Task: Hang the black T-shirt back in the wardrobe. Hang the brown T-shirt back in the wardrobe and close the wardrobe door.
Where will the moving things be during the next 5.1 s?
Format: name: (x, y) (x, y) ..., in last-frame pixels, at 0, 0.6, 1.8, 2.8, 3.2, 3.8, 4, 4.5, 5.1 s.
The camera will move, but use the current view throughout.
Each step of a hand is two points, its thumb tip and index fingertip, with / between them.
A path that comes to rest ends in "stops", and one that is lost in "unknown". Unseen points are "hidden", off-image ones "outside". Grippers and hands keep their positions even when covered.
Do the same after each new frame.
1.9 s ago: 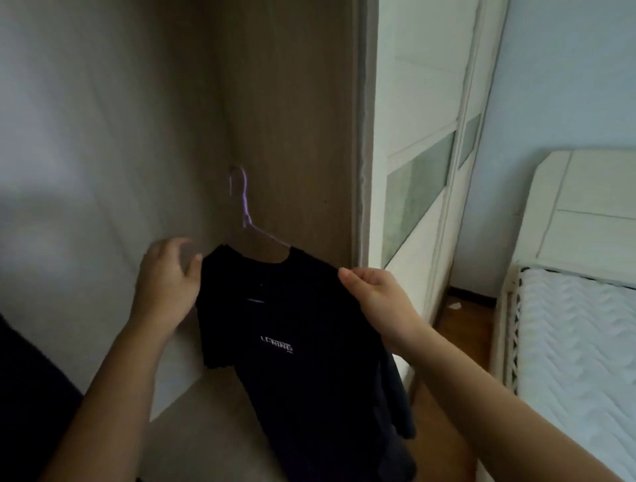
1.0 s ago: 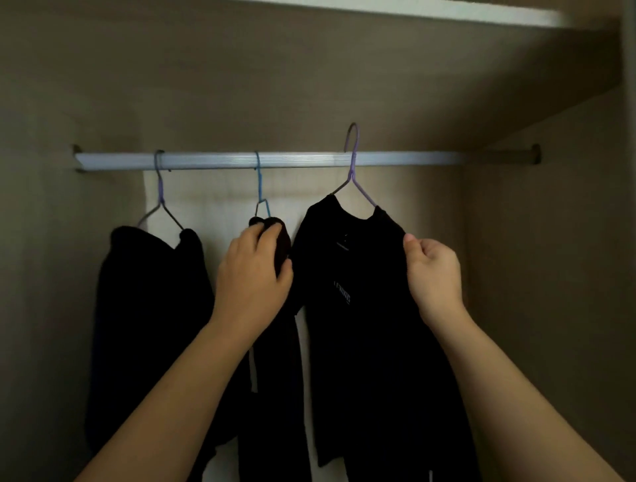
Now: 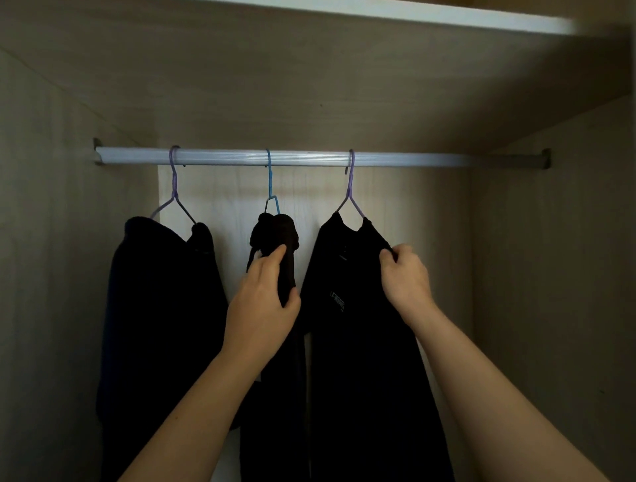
left hand: (297, 281)/(283, 235) (317, 470)/(291, 408) unknown
right hand: (388, 245)/(385, 254) outside unknown

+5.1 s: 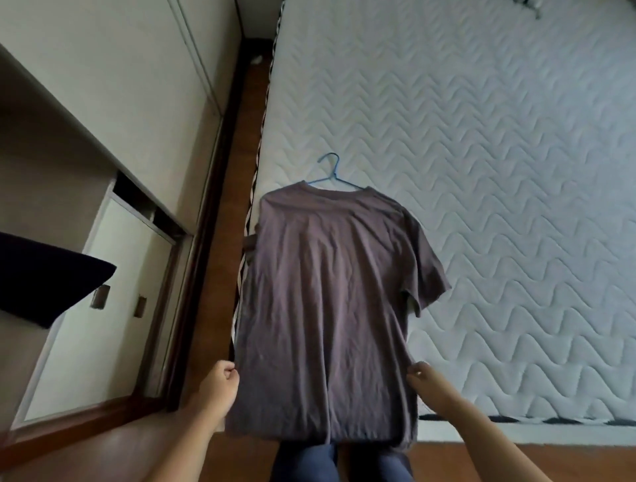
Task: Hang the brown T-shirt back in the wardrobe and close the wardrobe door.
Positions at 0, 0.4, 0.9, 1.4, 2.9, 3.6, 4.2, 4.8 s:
brown T-shirt on blue hanger: (328, 313) (328, 313) (332, 265) (332, 262) (351, 323) (223, 346) outside outside
left hand: (235, 373)/(238, 369) (253, 296)/(251, 294) (268, 206)/(263, 202) (275, 197)/(269, 196) (251, 264)/(248, 266) outside unknown
right hand: (409, 379)/(408, 381) (409, 317)/(411, 319) (399, 219)/(407, 215) (397, 211)/(402, 208) (479, 275)/(489, 275) (458, 120)/(477, 145) unknown

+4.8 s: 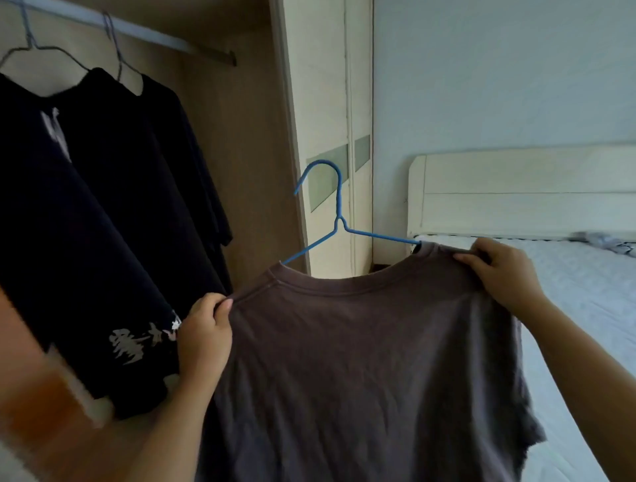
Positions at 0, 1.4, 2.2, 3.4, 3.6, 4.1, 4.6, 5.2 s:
brown T-shirt on blue hanger: (368, 388) (266, 221) (225, 156) (228, 168) (236, 165) (262, 163) stops
left hand: (224, 299)/(228, 302) (236, 142)/(231, 132) (184, 98)/(166, 75) (211, 117)/(199, 84) (218, 123)/(204, 92) (226, 150)/(214, 132) (232, 174)/(231, 166) (230, 205)/(228, 197)
right hand: (456, 254)/(473, 266) (287, 180)/(286, 191) (232, 107)/(230, 115) (232, 109)/(229, 110) (248, 130)/(250, 115) (292, 155)/(297, 144) (293, 167)/(305, 159) (282, 174)/(295, 171)

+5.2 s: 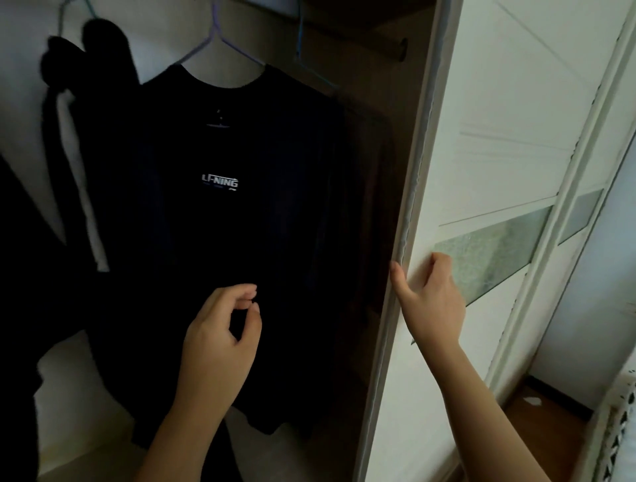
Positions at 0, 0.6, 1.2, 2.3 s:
white sliding wardrobe door: (482, 256) (389, 423) outside (13, 460)
left hand: (256, 307)/(259, 289) outside unknown
right hand: (394, 262)/(429, 257) (185, 356)/(259, 321) outside unknown

